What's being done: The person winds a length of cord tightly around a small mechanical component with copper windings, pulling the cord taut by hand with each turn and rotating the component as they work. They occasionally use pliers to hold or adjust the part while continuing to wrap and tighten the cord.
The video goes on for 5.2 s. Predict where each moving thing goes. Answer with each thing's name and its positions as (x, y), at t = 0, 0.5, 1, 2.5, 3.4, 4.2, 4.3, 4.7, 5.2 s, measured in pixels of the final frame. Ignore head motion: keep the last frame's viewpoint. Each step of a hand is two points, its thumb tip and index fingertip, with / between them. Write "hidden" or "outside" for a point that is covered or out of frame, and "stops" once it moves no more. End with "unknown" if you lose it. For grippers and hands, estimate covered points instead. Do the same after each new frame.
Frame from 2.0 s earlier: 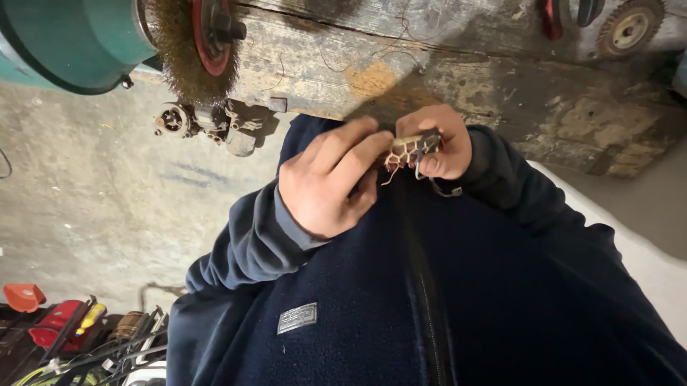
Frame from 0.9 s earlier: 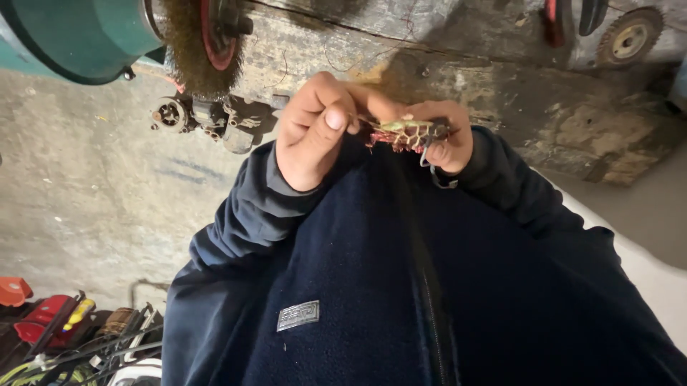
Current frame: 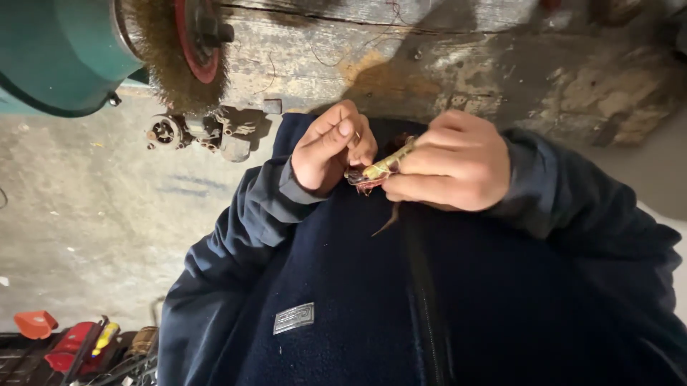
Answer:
copper winding bundle with lead wires: (384, 168) (395, 167) (410, 169) (401, 156) (398, 151) (398, 150) (398, 149) (400, 143) (383, 112)
thin beige cord: (389, 219) (399, 180) (423, 188) (404, 133) (400, 120) (402, 123) (406, 124) (409, 133) (416, 163)
left hand: (344, 121)/(346, 138) (395, 191)/(410, 150) (400, 196)/(415, 168) (398, 178)/(415, 101) (393, 179)/(411, 106) (395, 172)/(408, 106) (396, 172)/(407, 107) (392, 166)/(405, 103) (373, 133)/(383, 90)
right hand: (394, 201)/(388, 182) (439, 194)/(427, 184) (475, 216)/(456, 212) (419, 200)/(427, 172) (428, 163)/(420, 144) (427, 163)/(440, 151) (427, 169)/(442, 158) (427, 169)/(409, 156) (426, 208)/(451, 206)

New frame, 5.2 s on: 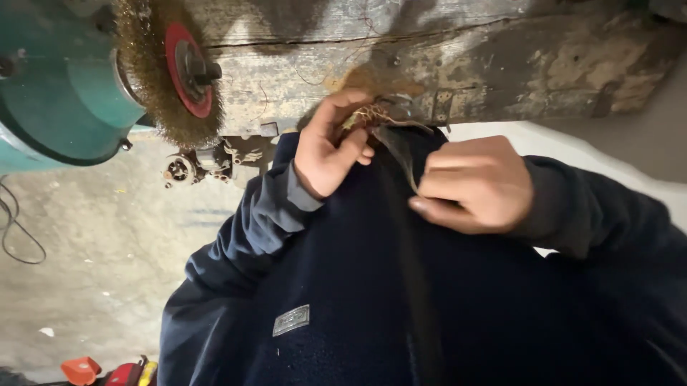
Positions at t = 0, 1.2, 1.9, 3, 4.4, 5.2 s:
copper winding bundle with lead wires: (367, 118) (375, 131) (360, 94) (387, 168) (371, 122) (343, 113)
thin beige cord: (401, 161) (380, 122) (381, 119) (372, 205) (321, 116) hidden
left hand: (361, 140)/(364, 98) (366, 155)/(368, 121) (329, 109)/(337, 86) (361, 171)/(372, 161) (322, 144)/(327, 125) (330, 128)/(323, 118)
right hand: (417, 203)/(441, 197) (374, 107)/(377, 102) (411, 142)/(404, 150) (468, 137)/(403, 150) (387, 144)/(390, 138) (344, 141)/(365, 127)

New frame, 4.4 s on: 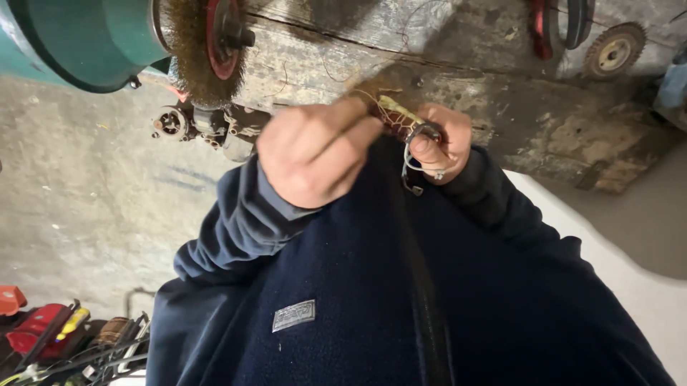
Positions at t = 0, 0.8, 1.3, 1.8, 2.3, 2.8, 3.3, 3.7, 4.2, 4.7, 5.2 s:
copper winding bundle with lead wires: (401, 116) (376, 99) (376, 101) (371, 105) (372, 105) (372, 100) (355, 150) (538, 89) (526, 48) (476, 45) (448, 14)
thin beige cord: (367, 96) hidden hidden hidden (368, 118) (363, 123) (428, 76) (452, 102) (520, 134) (473, 139) (437, 135)
left hand: (358, 127)/(373, 108) (360, 112)/(355, 98) (365, 118)/(358, 105) (363, 113)/(351, 110) (359, 124)/(361, 126) (340, 141)/(309, 156) (435, 53)/(414, 52) (406, 91)/(387, 85) (383, 220)/(375, 220) (399, 313)/(365, 287) (451, 284)/(424, 275)
right hand: (415, 143)/(414, 136) (368, 128)/(394, 119) (370, 133)/(397, 123) (371, 140)/(393, 129) (367, 147)/(397, 136) (364, 144)/(388, 136) (385, 172)/(378, 157) (550, 113)/(539, 96) (548, 97)/(556, 52) (473, 78)/(484, 58) (429, 51)/(448, 54)

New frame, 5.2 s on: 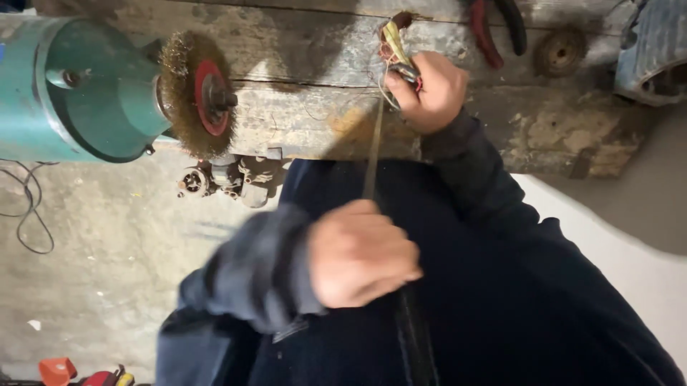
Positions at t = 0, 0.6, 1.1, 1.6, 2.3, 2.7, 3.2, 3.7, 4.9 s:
copper winding bundle with lead wires: (395, 49) (427, 81) (408, 155) (385, 186) (387, 190) (389, 182) (390, 180) (387, 155) (390, 144)
thin beige cord: (375, 145) (359, 135) (383, 199) (370, 185) (352, 165) (346, 145) (354, 141) (369, 117) (381, 138)
left hand: (408, 275)/(383, 270) (378, 219)/(368, 208) (370, 249)/(322, 242) (397, 220)/(359, 233) (339, 140)/(309, 170) (338, 152)/(315, 110) (364, 188)/(375, 172) (358, 186)/(378, 167) (375, 167)/(374, 151)
right hand: (386, 82)/(403, 82) (418, 102)/(424, 103) (416, 178)/(418, 161) (401, 213)/(410, 196) (399, 220)/(411, 201) (400, 208)/(412, 193) (394, 206)/(405, 190) (395, 195)/(405, 182) (393, 167)/(397, 168)

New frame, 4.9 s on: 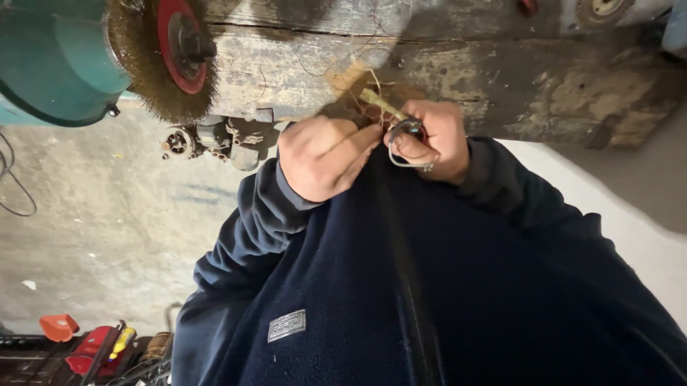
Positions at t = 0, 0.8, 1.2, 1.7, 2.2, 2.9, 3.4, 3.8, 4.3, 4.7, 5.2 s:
copper winding bundle with lead wires: (389, 112) (399, 97) (389, 111) (401, 85) (435, 52) (411, 83) (416, 78) (409, 92) (406, 71) (415, 75) (402, 94)
thin beige cord: (380, 107) (398, 119) (382, 129) (402, 96) (409, 84) (389, 137) (381, 70) (385, 140) (409, 106) (420, 102) (393, 132)
left hand: (373, 141)/(372, 123) (384, 143)/(387, 118) (365, 163)/(370, 159) (381, 117)/(390, 97) (338, 141)/(338, 102) (380, 208)/(373, 200) (352, 176)/(320, 106) (381, 151)/(368, 139) (409, 193)/(397, 186) (412, 194)/(382, 184) (390, 216)/(357, 211)
right hand: (392, 138)/(396, 138) (409, 123)/(408, 124) (405, 128)/(403, 127) (416, 117)/(410, 117) (439, 85)/(434, 92) (422, 107)/(418, 105) (428, 101)/(438, 110) (414, 125)/(418, 113) (448, 84)/(428, 95) (482, 63)/(447, 109) (459, 87)/(429, 105)

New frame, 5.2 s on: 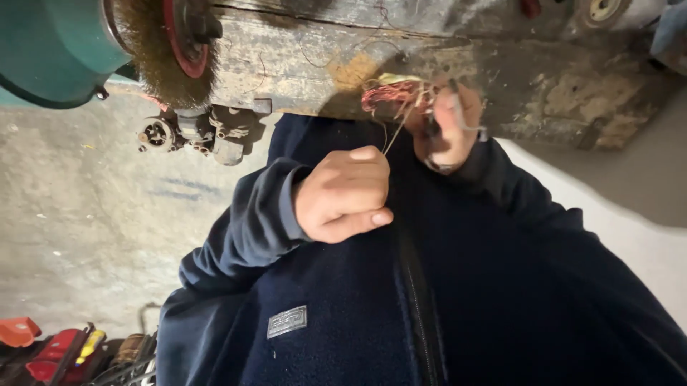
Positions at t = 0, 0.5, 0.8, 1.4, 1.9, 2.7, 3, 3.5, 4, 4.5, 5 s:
copper winding bundle with lead wires: (399, 94) (401, 116) (405, 99) (402, 178) (395, 139) (393, 122) (392, 113) (382, 110) (385, 117) (378, 134) (380, 145)
thin beige cord: (397, 131) (360, 138) (383, 132) (384, 128) (383, 93) (394, 129) (389, 88) (381, 87) (364, 118) (357, 131) (382, 153)
left hand: (392, 216)/(358, 209) (334, 157)/(315, 171) (382, 208)/(352, 200) (370, 135)/(371, 133) (363, 86)/(367, 85) (389, 149)/(389, 135) (386, 140)/(389, 121) (370, 125)/(370, 110) (349, 119)/(342, 104) (374, 151)/(369, 116) (383, 173)/(379, 129)
right hand: (457, 91)/(425, 107) (442, 125)/(425, 120) (460, 76)/(442, 121) (450, 125)/(403, 151) (427, 134)/(405, 132) (425, 153)/(403, 135) (411, 155)/(406, 131) (386, 152)/(400, 130) (383, 157)/(401, 136) (423, 150)/(406, 130) (410, 166)/(399, 150)

